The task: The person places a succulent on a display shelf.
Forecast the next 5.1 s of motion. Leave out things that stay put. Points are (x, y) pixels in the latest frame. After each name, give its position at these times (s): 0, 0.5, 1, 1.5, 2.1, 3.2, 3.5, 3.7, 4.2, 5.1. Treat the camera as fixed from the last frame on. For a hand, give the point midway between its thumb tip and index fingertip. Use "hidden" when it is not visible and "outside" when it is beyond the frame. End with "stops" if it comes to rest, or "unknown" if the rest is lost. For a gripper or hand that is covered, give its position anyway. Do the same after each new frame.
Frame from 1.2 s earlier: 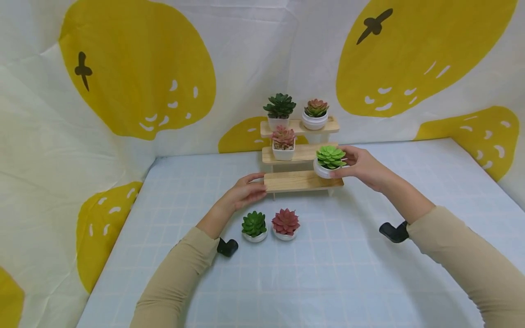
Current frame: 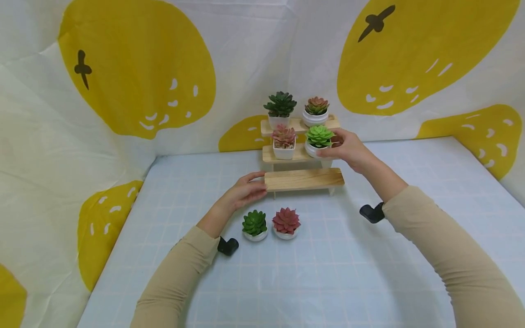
red succulent in round white pot: (285, 223) (285, 223) (285, 223) (285, 223) (285, 223) (285, 223) (286, 223) (286, 223) (286, 223) (288, 210)
right hand: (320, 140) (328, 141) (339, 149) (336, 170) (319, 195) (289, 224) (288, 226) (287, 227) (286, 227) (288, 212)

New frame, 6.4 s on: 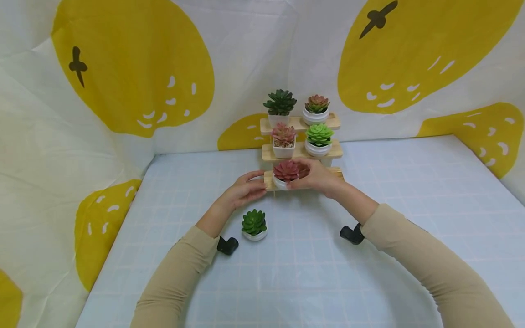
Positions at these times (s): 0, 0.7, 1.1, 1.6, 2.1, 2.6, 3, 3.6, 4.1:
right hand: (287, 175) (288, 172) (292, 172) (299, 175) (304, 188) (291, 205) (276, 214) (261, 224) (253, 228)

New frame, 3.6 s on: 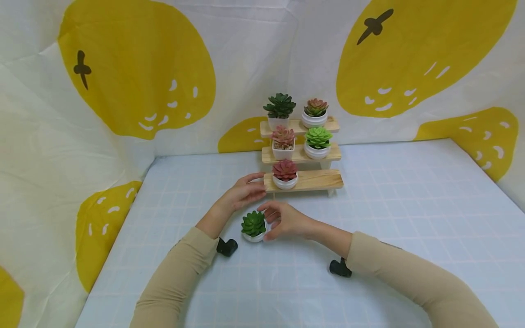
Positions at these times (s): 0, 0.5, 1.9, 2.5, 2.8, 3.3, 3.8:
dark green succulent in round white pot: (253, 226) (253, 227) (283, 215) (306, 198) (315, 189) (321, 175) (319, 173)
right hand: (260, 226) (253, 230) (281, 215) (305, 198) (315, 189) (321, 175) (319, 173)

